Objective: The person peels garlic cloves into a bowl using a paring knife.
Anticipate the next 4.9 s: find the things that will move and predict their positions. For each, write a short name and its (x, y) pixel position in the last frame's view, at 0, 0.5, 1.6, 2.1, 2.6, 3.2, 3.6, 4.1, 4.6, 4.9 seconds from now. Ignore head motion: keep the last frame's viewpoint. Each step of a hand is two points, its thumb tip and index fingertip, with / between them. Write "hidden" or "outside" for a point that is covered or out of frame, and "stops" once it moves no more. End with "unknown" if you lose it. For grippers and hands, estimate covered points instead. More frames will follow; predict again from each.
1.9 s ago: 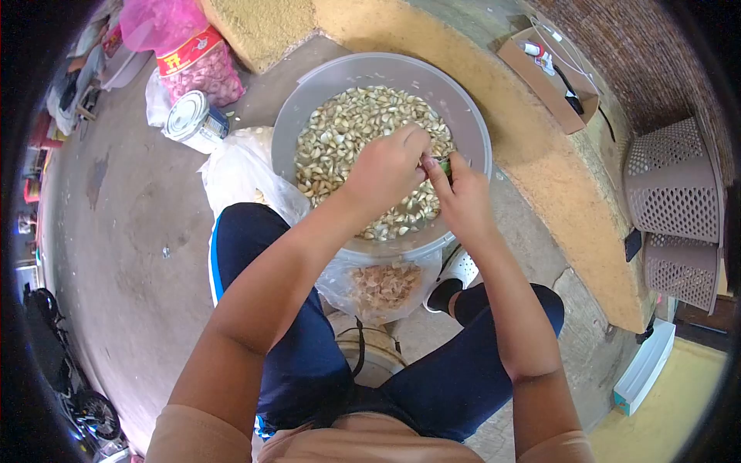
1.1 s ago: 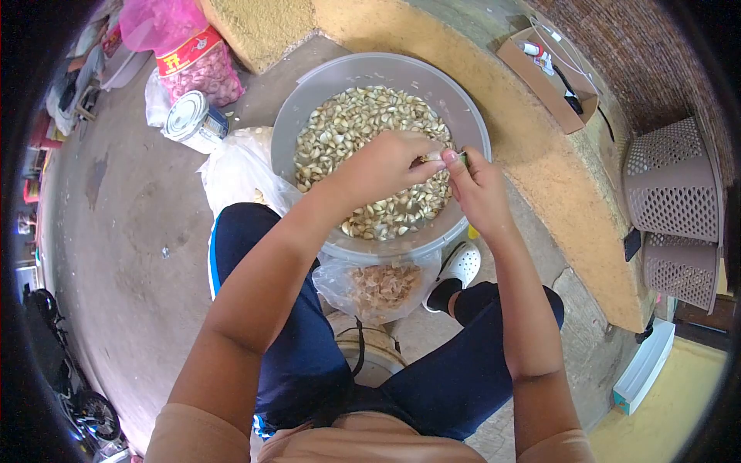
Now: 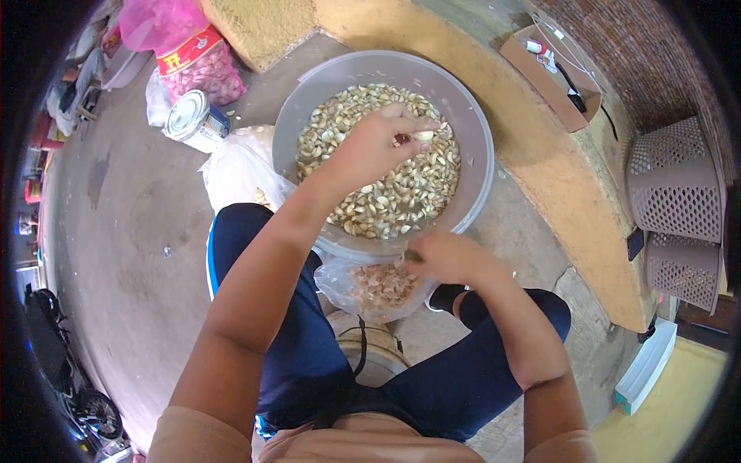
yellow-green utility knife: (413, 256) (415, 250) (469, 206) (471, 207) (485, 201) (471, 190) (466, 189) (456, 192) (456, 197) (470, 191)
garlic clove: (423, 135) (437, 148) (451, 172) (455, 169) (460, 171) (448, 183) (446, 182) (443, 186) (439, 192) (447, 186)
left hand: (424, 147)/(436, 126) (427, 155)/(451, 139) (441, 166)/(446, 163) (444, 161)/(451, 162) (404, 226)/(414, 222) (437, 166)/(439, 171) (437, 174)/(440, 176) (433, 181)/(432, 183) (436, 182)/(434, 194) (435, 167)/(439, 169)
right hand: (405, 267)/(421, 257) (407, 257)/(412, 238) (463, 164)/(459, 171) (471, 160)/(464, 163) (457, 179)/(460, 162) (444, 194)/(454, 164) (439, 193)/(455, 166) (439, 196)/(451, 168) (437, 204)/(447, 172) (442, 198)/(455, 168)

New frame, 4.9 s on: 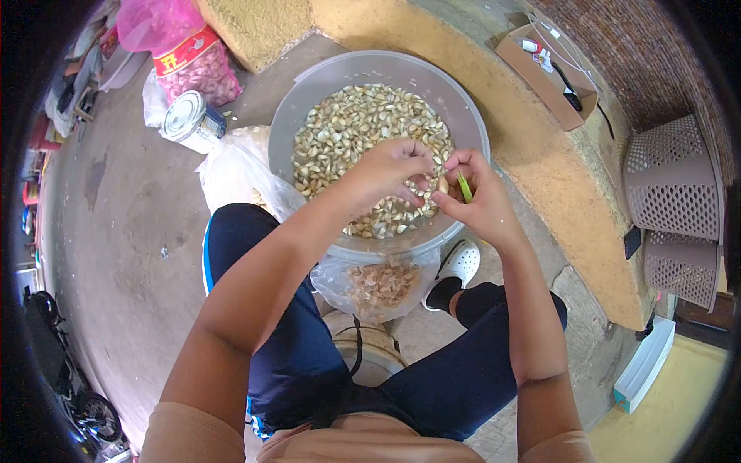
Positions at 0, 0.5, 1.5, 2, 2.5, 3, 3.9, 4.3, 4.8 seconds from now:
yellow-green utility knife: (465, 189) (474, 210) (472, 206) (473, 208) (471, 181) (473, 180) (468, 186) (474, 178) (473, 181)
garlic clove: (442, 184) (448, 189) (449, 174) (445, 168) (443, 161) (447, 165) stops
left hand: (430, 165)/(434, 167) (435, 187)/(438, 181) (444, 177)/(449, 164) (443, 176)/(446, 158) (441, 173)/(449, 152) (441, 176)/(449, 160) (440, 179)/(447, 161) (442, 178)/(448, 157) (443, 179)/(452, 161)
right hand: (437, 196)/(450, 166) (442, 202)/(452, 169) (454, 180)/(455, 168) (459, 168)/(452, 166) (451, 185)/(461, 179) (453, 182)/(461, 177) (449, 186)/(464, 186) stops

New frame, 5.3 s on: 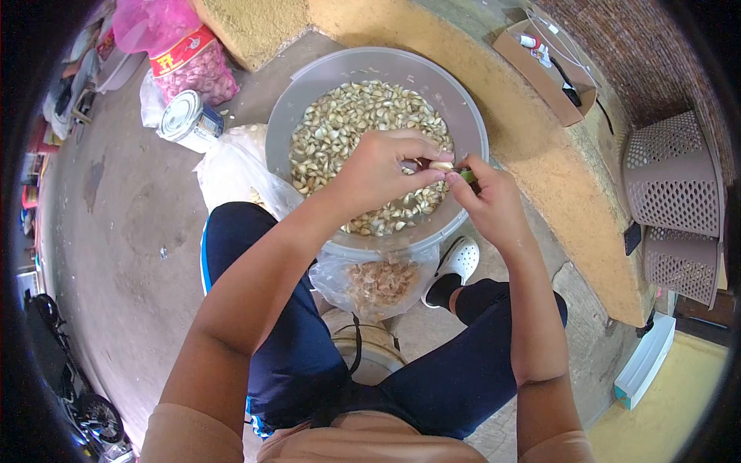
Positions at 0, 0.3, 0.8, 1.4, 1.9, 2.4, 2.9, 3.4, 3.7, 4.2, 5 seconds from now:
yellow-green utility knife: (468, 177) (467, 182) (477, 200) (462, 202) (460, 199) (473, 196) (475, 202) (475, 211) (474, 210) (463, 201) (459, 204)
left hand: (438, 176)/(446, 159) (437, 178)/(445, 161) (440, 175)/(444, 167) (434, 155)/(434, 160) (427, 153)/(430, 159) (412, 148)/(417, 162) (419, 165)/(422, 165) (393, 286)/(398, 276) (413, 256)/(413, 250) (431, 162)/(436, 155) (424, 180)/(424, 163)
right hand: (450, 178)/(459, 177) (449, 182)/(463, 183) (456, 173)/(455, 178) (438, 164)/(440, 164) (433, 167)/(440, 157) (440, 178)/(446, 165) (452, 162)/(447, 163) (459, 161)/(454, 169) (454, 163)/(450, 170) (436, 166)/(438, 158) (427, 178)/(444, 185)

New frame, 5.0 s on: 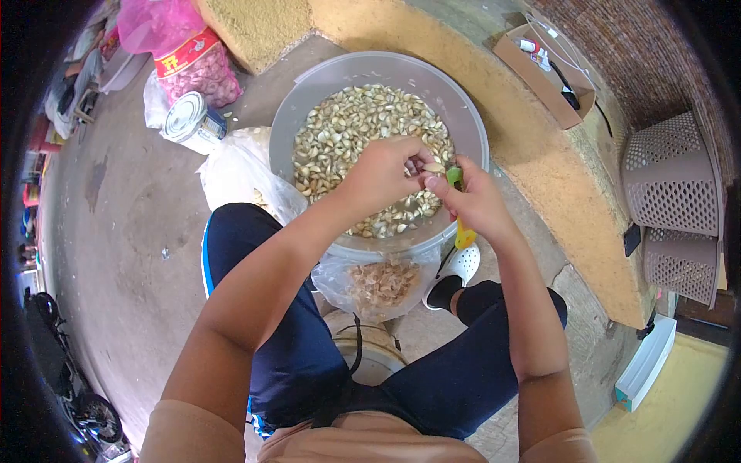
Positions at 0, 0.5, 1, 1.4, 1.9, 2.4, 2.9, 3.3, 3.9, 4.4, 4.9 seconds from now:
yellow-green utility knife: (460, 204) (457, 192) (435, 192) (397, 259) (395, 263) (417, 224) (482, 174) (488, 165) (495, 156) stops
garlic clove: (434, 168) (433, 168) (408, 151) (315, 152) hidden hidden hidden hidden hidden hidden hidden
left hand: (426, 181)/(426, 164) (428, 181)/(424, 165) (404, 165)/(398, 155) (312, 156)/(301, 149) (237, 200)/(233, 189) (265, 190)/(265, 177) (359, 210)/(359, 210) (374, 203)/(376, 200) (399, 196)/(399, 189) (409, 217)/(408, 208) (408, 184)/(412, 188)
right hand: (429, 178)/(445, 185) (429, 173)/(450, 182) (415, 197)/(438, 198) (385, 266)/(398, 265) (396, 279)/(394, 259) (413, 235)/(418, 222) (483, 184)/(482, 179) (485, 171)/(486, 165) (491, 160)/(491, 153) stops

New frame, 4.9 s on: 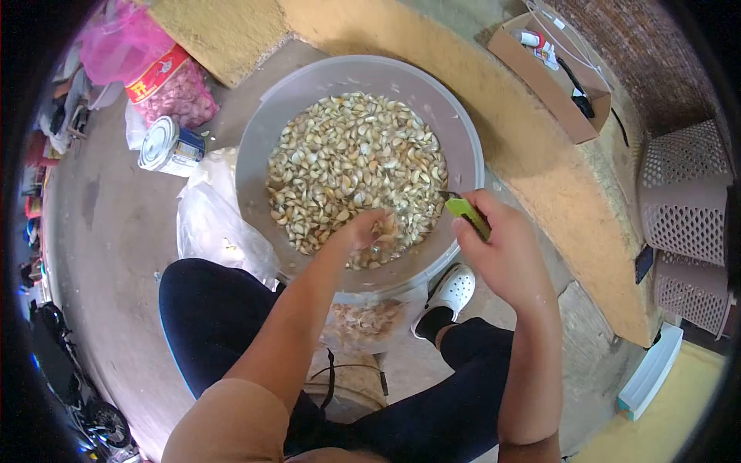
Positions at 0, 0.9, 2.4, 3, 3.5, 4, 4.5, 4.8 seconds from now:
yellow-green utility knife: (468, 214) (395, 299) (401, 331) (361, 335) (361, 328) (397, 319) (378, 302) (393, 321)
handful of garlic cloves: (386, 228) (329, 291) (312, 308) (307, 268) (309, 269) (323, 278) (328, 282) (333, 289)
left hand: (386, 215)/(392, 219) (327, 258)/(353, 264) (295, 290)/(344, 271) (291, 249)/(318, 237) (293, 245)/(315, 244) (307, 254)/(332, 252) (315, 255)/(341, 256) (324, 267)/(342, 268)
right hand: (461, 224)/(465, 212) (350, 274)/(349, 258) (368, 308)/(367, 293) (362, 349)/(367, 334) (364, 348)/(369, 331) (362, 293)/(369, 274) (350, 298)/(359, 280) (358, 286)/(367, 280)

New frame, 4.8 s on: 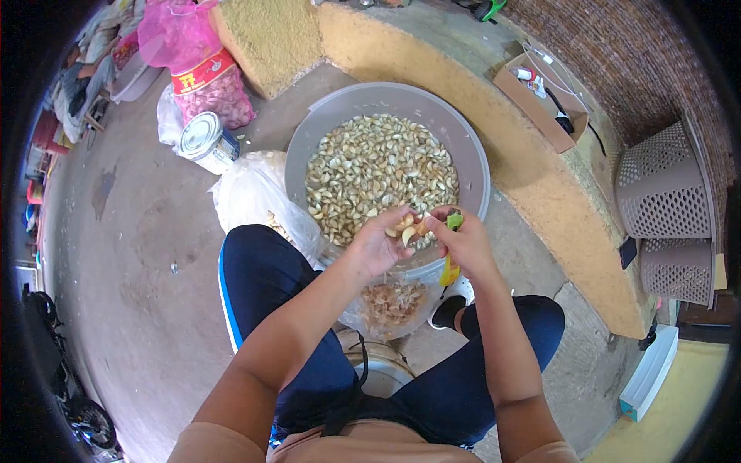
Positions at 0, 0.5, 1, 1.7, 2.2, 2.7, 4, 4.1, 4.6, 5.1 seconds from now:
yellow-green utility knife: (452, 247) (458, 247) (461, 245) (454, 245) (446, 225) (443, 225) (439, 225) (439, 225) (442, 225) (456, 223)
handful of garlic cloves: (405, 229) (399, 225) (408, 231) (403, 241) (401, 245) (401, 246) (402, 244) (403, 244) (402, 237) (400, 237)
garlic clove: (424, 226) (437, 220) (433, 219) (429, 217) (427, 219) (426, 221) (426, 218) (426, 218) (418, 204) (421, 208)
left hand: (402, 211)/(413, 214) (413, 225)/(409, 211) (420, 226)/(419, 219) (416, 214)/(424, 229) (417, 218)/(423, 228) (417, 217)/(421, 229) (417, 217)/(420, 228) (416, 216)/(421, 227) (413, 206)/(425, 217) (414, 208)/(422, 211)
right hand: (429, 219)/(432, 220) (443, 211)/(438, 213) (442, 211)/(442, 215) (439, 213)/(437, 215) (425, 227)/(441, 228) (423, 227)/(444, 230) (424, 227)/(445, 224) (424, 227)/(445, 225) (423, 227)/(441, 227) (439, 221)/(447, 221)

